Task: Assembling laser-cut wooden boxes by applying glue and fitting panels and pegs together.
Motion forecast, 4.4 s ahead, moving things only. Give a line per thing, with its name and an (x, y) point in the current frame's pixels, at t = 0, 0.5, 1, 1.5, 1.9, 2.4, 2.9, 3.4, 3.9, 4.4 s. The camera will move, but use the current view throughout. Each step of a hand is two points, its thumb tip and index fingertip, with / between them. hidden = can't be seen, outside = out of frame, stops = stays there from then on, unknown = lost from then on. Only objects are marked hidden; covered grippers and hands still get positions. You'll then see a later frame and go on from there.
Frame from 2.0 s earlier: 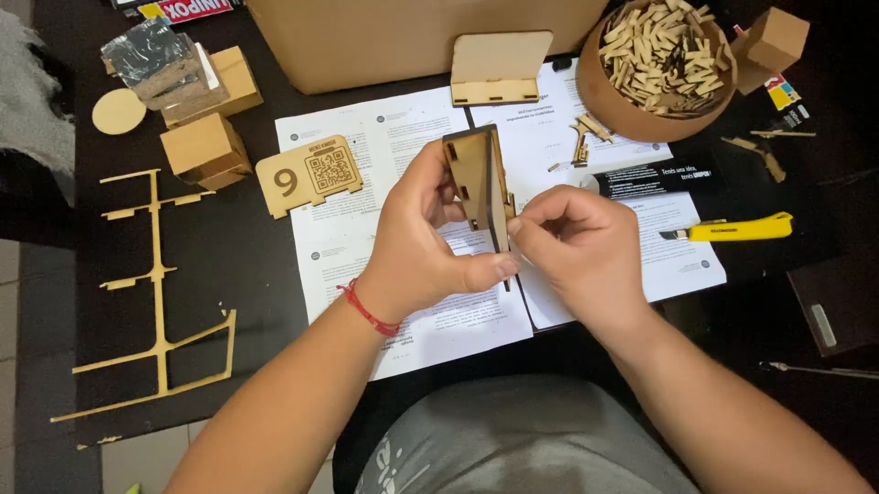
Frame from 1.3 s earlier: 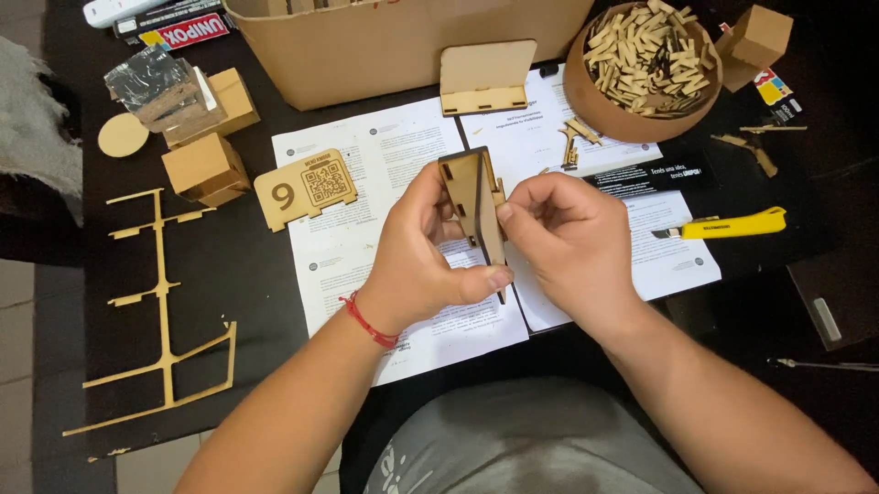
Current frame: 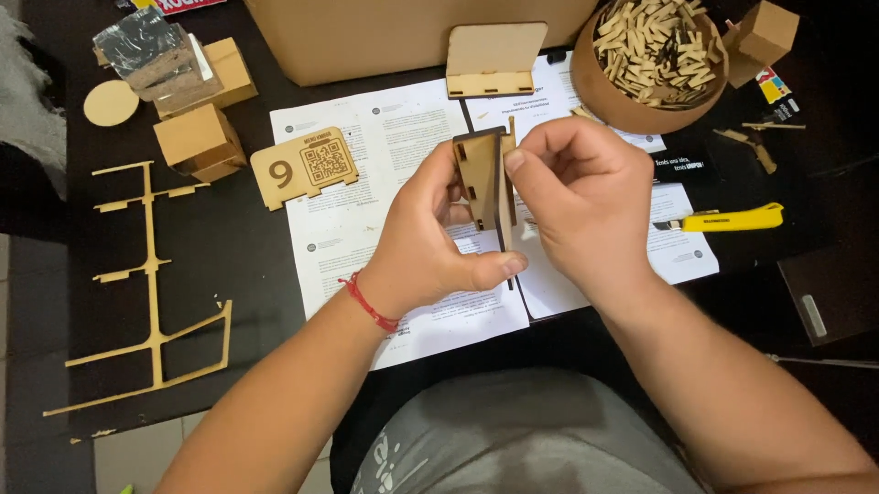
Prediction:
assembled wooden stand: (489, 192) (493, 197) (492, 193) (493, 195) (495, 195) (488, 186) (478, 179) (474, 172) (476, 172) (451, 174)
small wooden scrap with prong: (510, 140) (567, 125) (628, 110) (517, 129) (513, 112) (504, 139) (512, 199) (585, 224) (638, 220) (647, 280)
left hand: (516, 256)/(501, 148) (498, 233)/(499, 149) (496, 222)/(499, 146) (508, 220)/(504, 152) (510, 224)/(506, 151) (504, 220)/(496, 145) (495, 208)/(485, 139) (483, 202)/(478, 134) (492, 172)/(499, 139) (431, 168)/(498, 137)
right hand: (517, 150)/(521, 167) outside (623, 97)/(636, 104) (520, 139)/(529, 144) (515, 120)/(527, 129) (510, 151)/(519, 161) (516, 210)/(524, 219) (581, 234)/(591, 236) (639, 234)/(632, 246) (646, 288)/(656, 297)

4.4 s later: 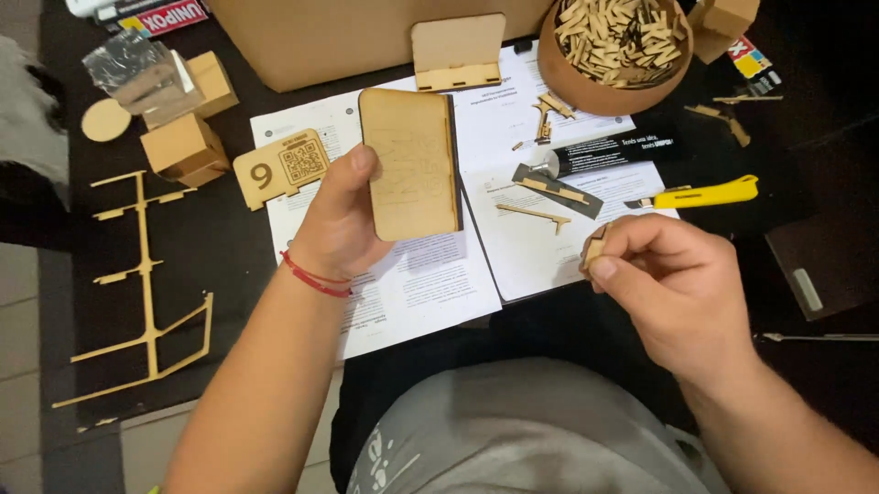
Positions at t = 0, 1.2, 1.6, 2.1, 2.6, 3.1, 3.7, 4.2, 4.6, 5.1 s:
assembled wooden stand: (411, 163) (431, 147) (365, 135) (371, 129) (357, 117) stops
wooden panel with QR code and number 9: (282, 166) (282, 166) (282, 166) (282, 166) (298, 167) (277, 164) (417, 264) (444, 292) (445, 297) (444, 300)
small wooden scrap with prong: (593, 251) (691, 289) (696, 293) (690, 294) (637, 288) (609, 274) (570, 263) (553, 246) (548, 244) (546, 262)
left hand: (367, 152)/(440, 122) (487, 158)/(463, 101) (407, 127)/(388, 94) (397, 118)/(397, 104) (282, 182)/(271, 179) (278, 172)/(246, 174) (420, 272)/(414, 246) (444, 303)/(441, 266) (442, 307)/(442, 279) (441, 306)/(441, 276)
right hand: (593, 259)/(603, 267) (689, 299)/(696, 302) (693, 304)/(702, 299) (694, 305)/(696, 303) (638, 307)/(639, 301) (611, 290)/(617, 287) (577, 259)/(586, 257) (564, 246)/(566, 243) (561, 241)/(562, 238) (556, 259)/(558, 255)

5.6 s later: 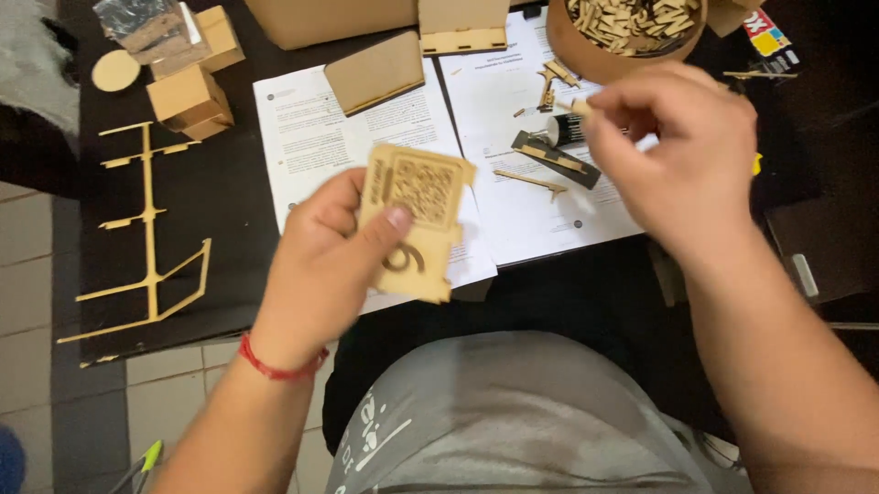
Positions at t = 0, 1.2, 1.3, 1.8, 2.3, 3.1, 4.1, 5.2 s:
wooden panel with QR code and number 9: (413, 222) (406, 83) (394, 78) (382, 74) (401, 84) (408, 85) (392, 77) (386, 76)
small wooden scrap with prong: (578, 107) (516, 92) (489, 106) (468, 108) stops
thin wooden applicator stick: (530, 181) (530, 181) (530, 181) (530, 181) (530, 181) (530, 181) (530, 181) (556, 174)
left hand: (406, 211)/(410, 202) (390, 89)/(407, 65) (380, 81)/(390, 61) (371, 79)/(380, 55) (387, 84)/(401, 66) (392, 85)/(404, 69) (374, 79)/(380, 64) (371, 80)/(377, 61)
right hand: (593, 112)/(598, 108) (549, 94)/(528, 86) (510, 93)/(502, 96) (543, 73)/(523, 96) (608, 155)/(581, 118) (604, 154)/(584, 96) (621, 102)/(613, 101) (566, 200)/(574, 206)

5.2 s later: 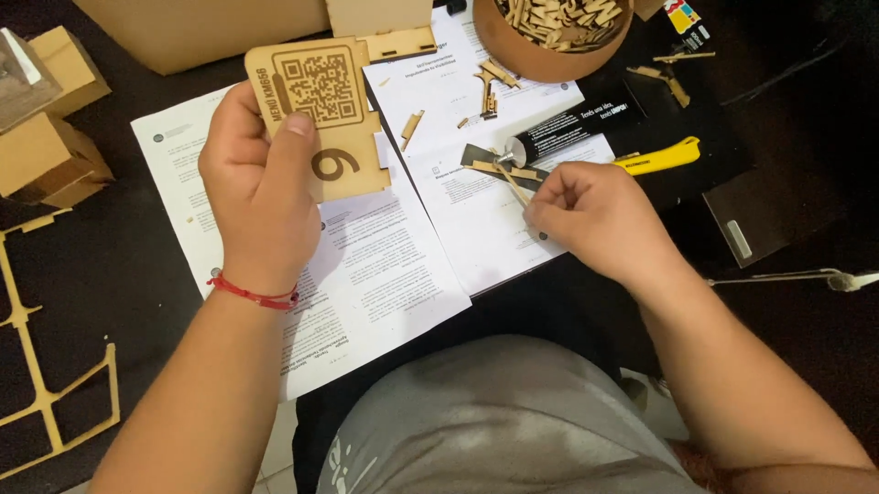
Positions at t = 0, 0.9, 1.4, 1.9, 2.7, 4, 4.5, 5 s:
wooden panel with QR code and number 9: (319, 119) (321, 118) (323, 120) (323, 119) (344, 129) (369, 141) stops
thin wooden applicator stick: (516, 188) (516, 184) (516, 178) (514, 171) (557, 80) (452, 153) (449, 154) (461, 157)
left hand: (296, 118)/(299, 94) (297, 117)/(304, 87) (299, 118)/(304, 94) (300, 117)/(304, 89) (322, 129)/(331, 103) (340, 137)/(357, 120) stops
right hand: (531, 215)/(541, 221) (530, 204)/(540, 214) (535, 203)/(538, 210) (540, 201)/(543, 212) (593, 111)/(590, 117) (481, 150)/(481, 154) (483, 159)/(480, 154) (494, 156)/(491, 161)

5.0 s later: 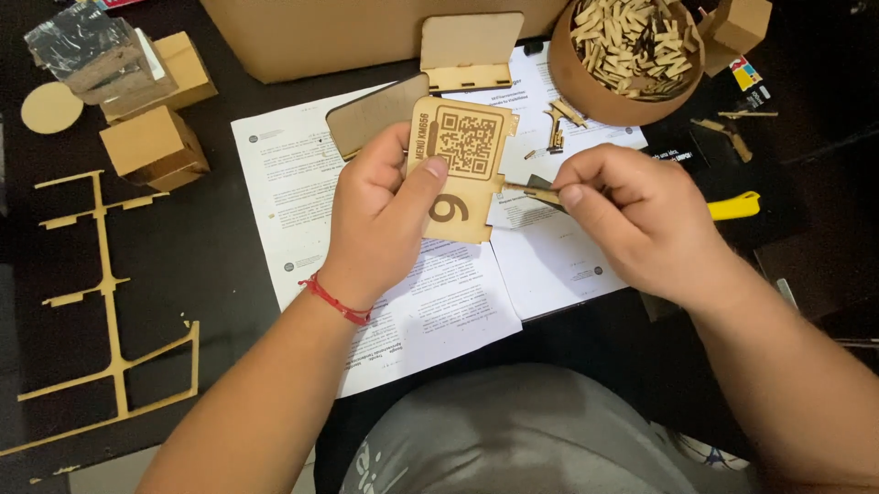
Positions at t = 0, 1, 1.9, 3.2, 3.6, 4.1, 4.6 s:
thin wooden applicator stick: (533, 188) (533, 176) (607, 187) (574, 210) (574, 212) (589, 192) (594, 182)
right hand: (570, 191)/(564, 196) (566, 185)/(563, 177) (632, 191)/(629, 189) (593, 228)/(585, 225) (593, 229)/(587, 226) (611, 213)/(605, 200) (625, 193)/(615, 181)

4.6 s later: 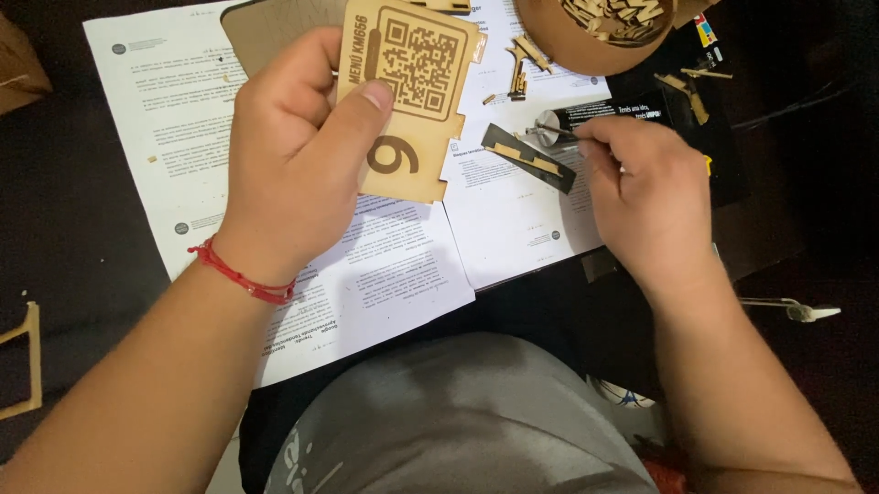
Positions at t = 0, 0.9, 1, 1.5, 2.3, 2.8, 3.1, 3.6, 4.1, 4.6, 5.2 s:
wooden panel with QR code and number 9: (405, 100) (406, 97) (408, 98) (407, 98) (408, 97) (405, 97) (404, 96) (404, 96) (405, 98) (405, 98) (421, 118)
thin wooden applicator stick: (559, 132) (547, 110) (546, 110) (544, 104) (535, 111) (543, 107) (569, 77) (553, 114) (538, 144) (566, 122) (560, 143)
left hand: (374, 86)/(396, 67) (376, 84)/(393, 61) (376, 85)/(393, 62) (376, 82)/(394, 63) (376, 85)/(396, 63) (373, 82)/(394, 64) (373, 83)/(391, 68) (375, 84)/(393, 69) (373, 86)/(395, 65) (377, 86)/(394, 67) (396, 94)/(421, 83)
right hand: (592, 145)/(582, 131) (582, 105)/(575, 101) (581, 104)/(576, 104) (580, 94)/(572, 95) (578, 100)/(557, 100) (575, 96)/(563, 95) (590, 79)/(595, 73) (569, 136)/(568, 127) (539, 161)/(541, 150) (594, 134)/(584, 121) (646, 115)/(590, 124)

